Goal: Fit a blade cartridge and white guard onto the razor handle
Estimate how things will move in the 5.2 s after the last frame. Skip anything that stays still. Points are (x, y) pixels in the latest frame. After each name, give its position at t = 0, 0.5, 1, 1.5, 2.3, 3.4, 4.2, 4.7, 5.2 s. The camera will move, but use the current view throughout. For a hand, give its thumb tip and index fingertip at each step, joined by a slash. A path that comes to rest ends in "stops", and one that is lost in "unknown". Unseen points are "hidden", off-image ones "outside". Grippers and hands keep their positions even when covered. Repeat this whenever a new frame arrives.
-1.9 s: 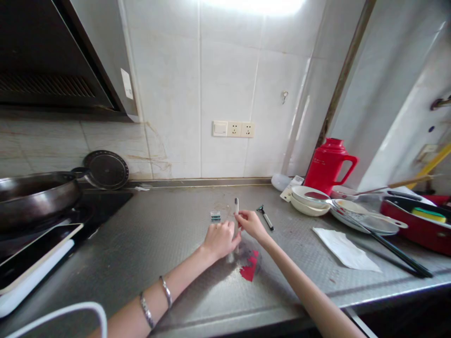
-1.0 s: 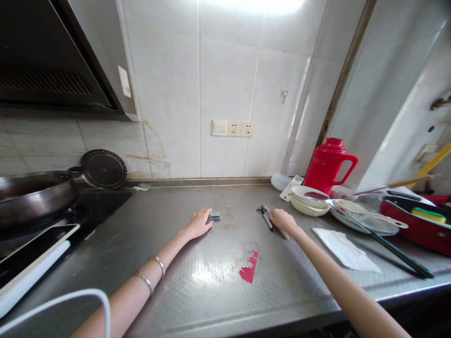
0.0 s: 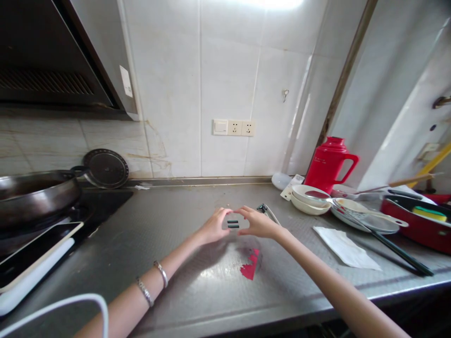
blade cartridges in a clear case: (233, 223) (259, 212) (282, 216) stops
left hand: (230, 230)/(234, 213) (227, 228)/(229, 214) (210, 222)/(212, 214) (200, 215)/(202, 209) (167, 222)/(169, 218) (167, 224)/(167, 216) (167, 224)/(167, 216) (167, 223)/(167, 216) (169, 218)/(172, 214)
right hand: (239, 235)/(233, 214) (262, 219)/(256, 208) (287, 220)/(280, 209) (284, 215)/(279, 205) (238, 216)/(234, 211) (239, 219)/(236, 215) (242, 216)/(238, 211) (270, 216)/(270, 217) (269, 217)/(268, 219)

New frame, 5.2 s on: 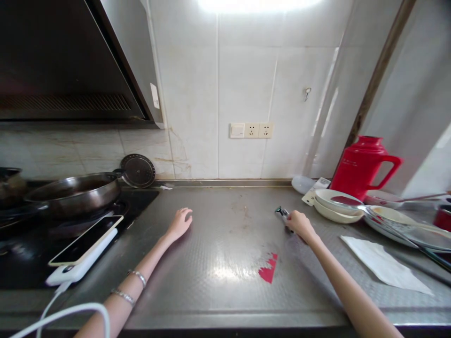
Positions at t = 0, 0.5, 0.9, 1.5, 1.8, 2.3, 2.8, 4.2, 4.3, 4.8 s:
white toothbrush: (292, 225) (292, 225) (292, 225) (292, 225) (292, 225) (294, 224) (274, 218) (225, 222) stops
black and silver razor handle: (285, 219) (250, 204) (242, 208) (213, 221) (212, 221) (213, 219) (215, 219) stops
left hand: (190, 216)/(193, 213) (243, 209)/(242, 217) (245, 207)/(244, 216) (214, 220)/(212, 224) (215, 219)/(211, 224) (216, 220)/(211, 223) (217, 219)/(214, 224) (219, 220)/(215, 225) (219, 219)/(215, 225) (224, 214)/(220, 224)
right hand: (289, 222)/(287, 223) (255, 211)/(252, 208) (244, 215)/(243, 216) (265, 219)/(263, 222) (273, 219)/(271, 221) (295, 226)/(301, 231) (275, 220)/(280, 228) (223, 221)/(228, 225) (228, 220)/(232, 224) (301, 219)/(294, 215)

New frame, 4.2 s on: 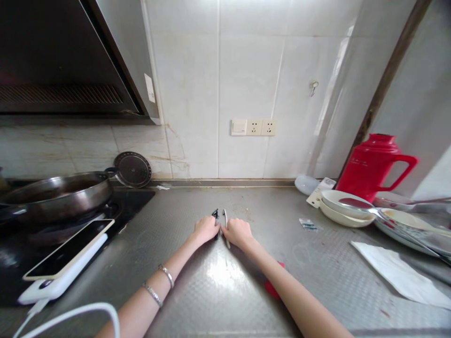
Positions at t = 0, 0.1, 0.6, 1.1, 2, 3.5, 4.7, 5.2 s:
blade cartridges in a clear case: (308, 224) (308, 224) (306, 221) (310, 224) (260, 216) (235, 221) stops
left hand: (219, 224)/(215, 229) (220, 223)/(215, 229) (225, 218)/(220, 229) (245, 230)/(240, 240) (210, 213)/(208, 221) (195, 215)/(192, 212) (194, 216)/(193, 213) (200, 215)/(200, 216)
right hand: (224, 226)/(230, 229) (229, 225)/(233, 228) (308, 223)/(300, 219) (321, 230)/(304, 215) (267, 220)/(262, 207) (266, 217)/(263, 213) stops

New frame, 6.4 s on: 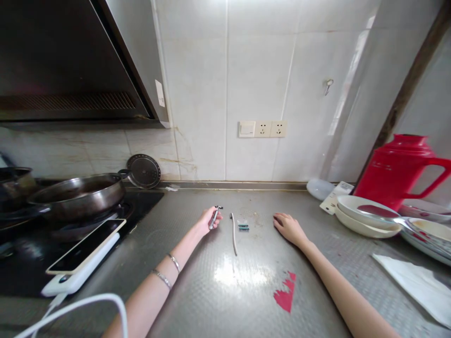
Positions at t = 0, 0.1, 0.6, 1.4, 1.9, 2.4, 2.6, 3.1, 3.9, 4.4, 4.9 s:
white toothbrush: (234, 235) (234, 235) (234, 235) (234, 235) (234, 235) (233, 232) (240, 216) (254, 204) (247, 209) (250, 207) (251, 207)
black and silver razor handle: (214, 217) (214, 217) (213, 217) (213, 216) (217, 211) (219, 210) (219, 209) (223, 212) (223, 215) stops
left hand: (218, 209)/(220, 214) (217, 208)/(219, 214) (215, 205)/(217, 215) (214, 204)/(219, 213) (219, 202)/(221, 205) (224, 205)/(223, 207) (225, 206)/(224, 205) (231, 214)/(227, 215) stops
right hand: (275, 221)/(273, 217) (276, 221)/(272, 217) (275, 221)/(273, 218) (275, 221)/(273, 218) (253, 222)/(256, 229) (235, 235)/(237, 240) (242, 220)/(244, 230) (258, 206)/(254, 208) (254, 211)/(250, 211) stops

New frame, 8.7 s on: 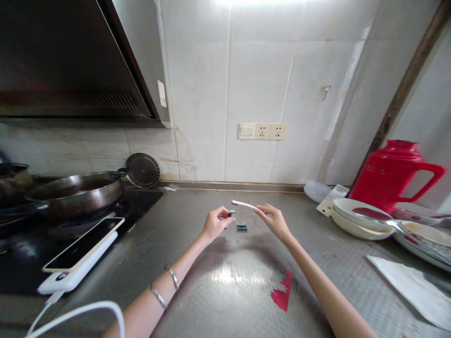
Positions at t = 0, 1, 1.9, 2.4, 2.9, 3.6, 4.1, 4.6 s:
white toothbrush: (252, 207) (250, 212) (239, 231) (241, 229) (238, 227) (232, 234) (237, 220) (242, 217)
left hand: (235, 219)/(230, 219) (223, 210)/(228, 215) (225, 211)/(227, 215) (229, 214)/(229, 215) (232, 215)/(229, 214) (232, 216)/(229, 214) (229, 212)/(230, 211) (225, 210)/(225, 217)
right hand: (257, 210)/(253, 211) (249, 224)/(250, 211) (238, 242)/(241, 226) (238, 238)/(243, 223) (233, 239)/(240, 224) (229, 245)/(237, 229) (239, 232)/(233, 222) unknown

